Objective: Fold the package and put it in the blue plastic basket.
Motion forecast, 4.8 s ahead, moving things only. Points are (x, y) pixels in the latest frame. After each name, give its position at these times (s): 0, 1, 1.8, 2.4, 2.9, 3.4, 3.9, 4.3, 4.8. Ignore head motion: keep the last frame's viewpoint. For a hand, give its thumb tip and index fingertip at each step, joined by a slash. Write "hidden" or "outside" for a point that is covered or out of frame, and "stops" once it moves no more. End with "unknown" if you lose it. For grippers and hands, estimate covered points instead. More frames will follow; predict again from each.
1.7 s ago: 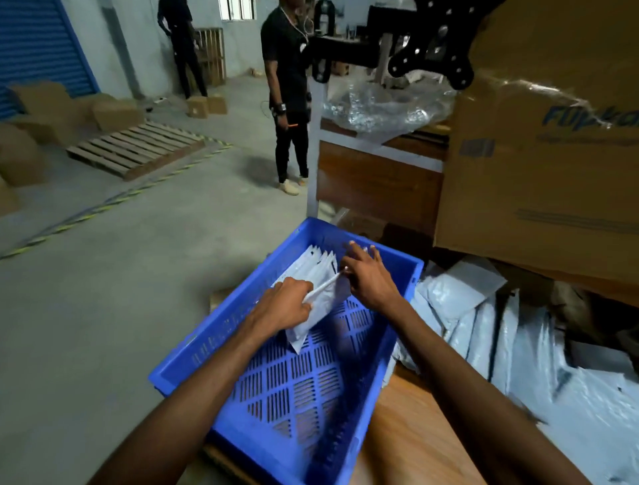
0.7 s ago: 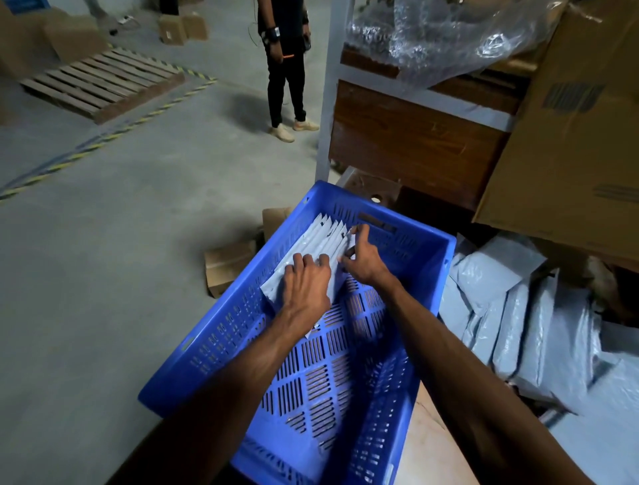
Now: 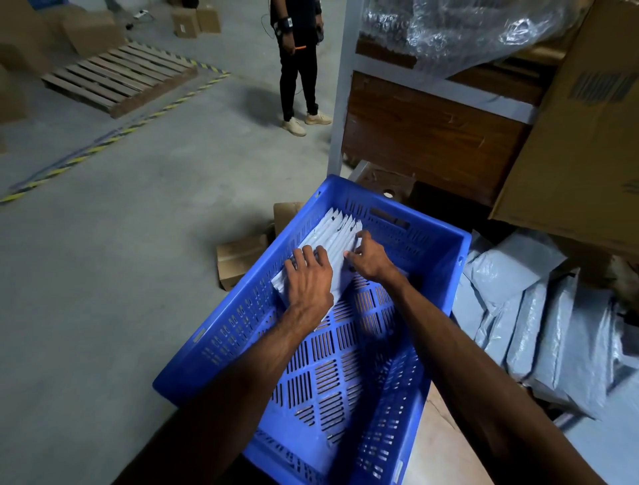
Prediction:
long grey mailer with black strip: (611, 440) (611, 440) (611, 440) (611, 440) (627, 430) (609, 447) (519, 480) outside outside
left hand: (328, 298)/(313, 255) (343, 273)/(332, 245) (366, 277)/(363, 245) (507, 367)/(508, 340) outside/(567, 440) outside/(567, 472) (466, 454)/(462, 414) outside/(487, 439) (500, 481)/(493, 435)
right hand: (345, 255)/(358, 241) (363, 256)/(367, 237) (394, 273)/(397, 257) (533, 370)/(541, 350) outside/(624, 477) outside outside outside outside/(543, 470)

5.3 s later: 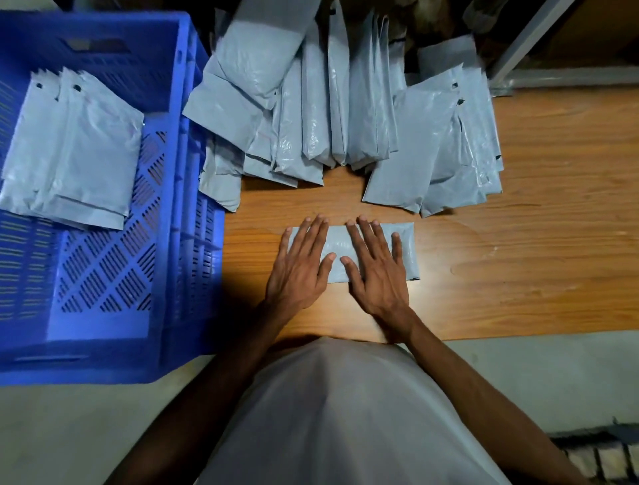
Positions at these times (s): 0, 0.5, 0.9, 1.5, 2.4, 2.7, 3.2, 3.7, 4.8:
long grey mailer with black strip: (349, 252) (348, 252) (347, 257) (348, 257) (351, 258) (352, 258) (351, 256) (344, 257) (334, 250)
left hand: (329, 254)/(321, 221) (330, 253)/(322, 221) (331, 258)/(327, 223) (337, 256)/(334, 221) (354, 255)/(352, 222) (354, 255)/(352, 221) (347, 250)/(349, 219) (315, 259)/(322, 235) (318, 256)/(312, 225)
right hand: (352, 256)/(358, 223) (350, 256)/(357, 223) (363, 262)/(372, 229) (365, 260)/(373, 227) (383, 257)/(389, 226) (383, 256)/(388, 224) (383, 254)/(384, 225) (378, 260)/(368, 236) (341, 258)/(344, 225)

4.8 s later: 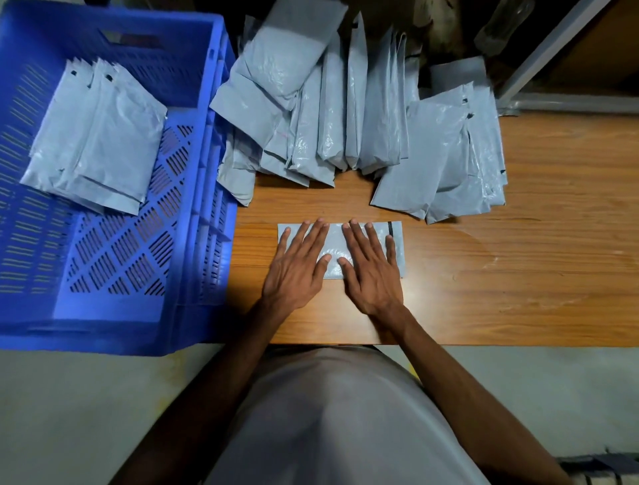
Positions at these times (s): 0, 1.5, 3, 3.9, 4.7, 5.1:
long grey mailer with black strip: (340, 250) (344, 251) (344, 250) (338, 249) (337, 264) (335, 267)
left hand: (325, 254)/(321, 223) (346, 256)/(343, 224) (328, 253)/(324, 224) (322, 252)/(321, 226) (313, 250)/(318, 239) (318, 295)/(315, 271)
right hand: (347, 257)/(353, 225) (366, 254)/(374, 223) (354, 256)/(357, 226) (351, 254)/(350, 227) (368, 256)/(355, 233) (353, 298)/(356, 275)

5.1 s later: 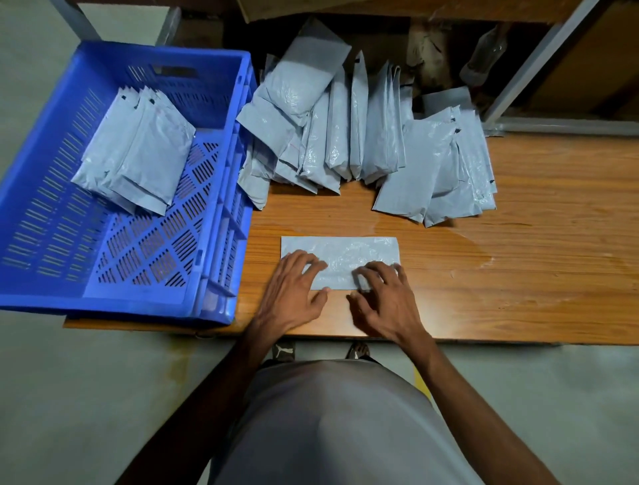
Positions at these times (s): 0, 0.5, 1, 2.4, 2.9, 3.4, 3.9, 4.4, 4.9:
left hand: (325, 288)/(323, 266) (324, 260)/(321, 231) (325, 260)/(323, 233) (341, 252)/(338, 225) (355, 253)/(352, 224) (356, 253)/(354, 223) (320, 253)/(318, 227) stops
right hand: (357, 290)/(360, 271) (349, 261)/(351, 232) (347, 259)/(351, 230) (365, 256)/(367, 231) (377, 253)/(378, 228) (376, 252)/(377, 227) (350, 254)/(350, 228) stops

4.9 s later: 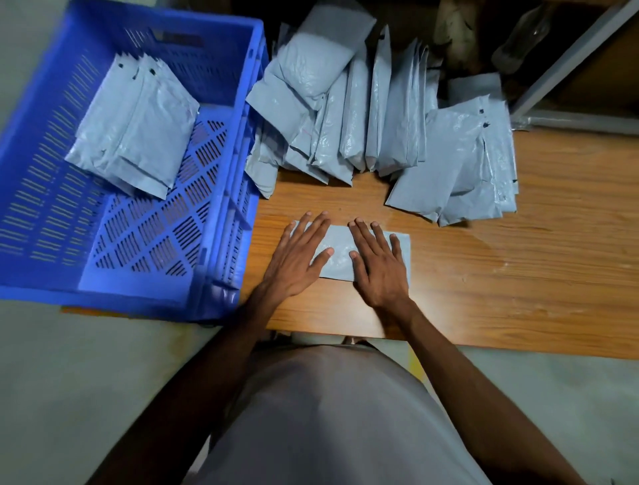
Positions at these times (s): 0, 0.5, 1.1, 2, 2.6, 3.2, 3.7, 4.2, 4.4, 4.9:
long grey mailer with black strip: (347, 253) (347, 249) (360, 204) (148, 98) (154, 132) (171, 143) (164, 137) (164, 136) (163, 133) (167, 131)
left hand: (329, 249)/(328, 218) (322, 267)/(324, 259) (343, 221)/(348, 191) (114, 104)/(111, 96) (131, 142)/(126, 132) (160, 154)/(124, 103) (149, 160)/(121, 96) (149, 121)/(118, 85) (143, 113)/(117, 81) (162, 93)/(143, 53)
right hand: (357, 251)/(357, 223) (350, 263)/(350, 236) (390, 202)/(375, 186) (191, 60)/(169, 53) (171, 105)/(154, 85) (187, 123)/(190, 102) (175, 127)/(174, 92) (178, 108)/(175, 91) (169, 98)/(171, 83) (198, 83)/(193, 52)

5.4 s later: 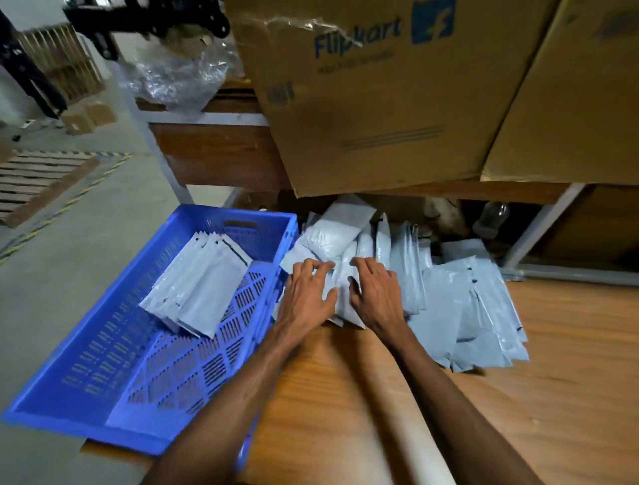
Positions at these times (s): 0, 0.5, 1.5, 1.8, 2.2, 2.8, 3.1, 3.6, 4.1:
small grey plastic mailer package: (437, 312) (439, 308) (379, 395) (375, 397) stops
left hand: (335, 291)/(330, 266) (411, 356)/(400, 335) (347, 383)/(343, 358) (354, 402)/(353, 372) (363, 391)/(358, 360) (362, 389)/(359, 357) (361, 389)/(359, 357) (371, 399)/(371, 368) (371, 397)/(371, 366)
right hand: (354, 286)/(354, 267) (434, 354)/(433, 334) (398, 421)/(401, 390) (398, 414)/(403, 394) (382, 393)/(387, 367) (381, 392)/(387, 362) (382, 391)/(388, 362) (409, 408)/(411, 384) (409, 406)/(411, 379)

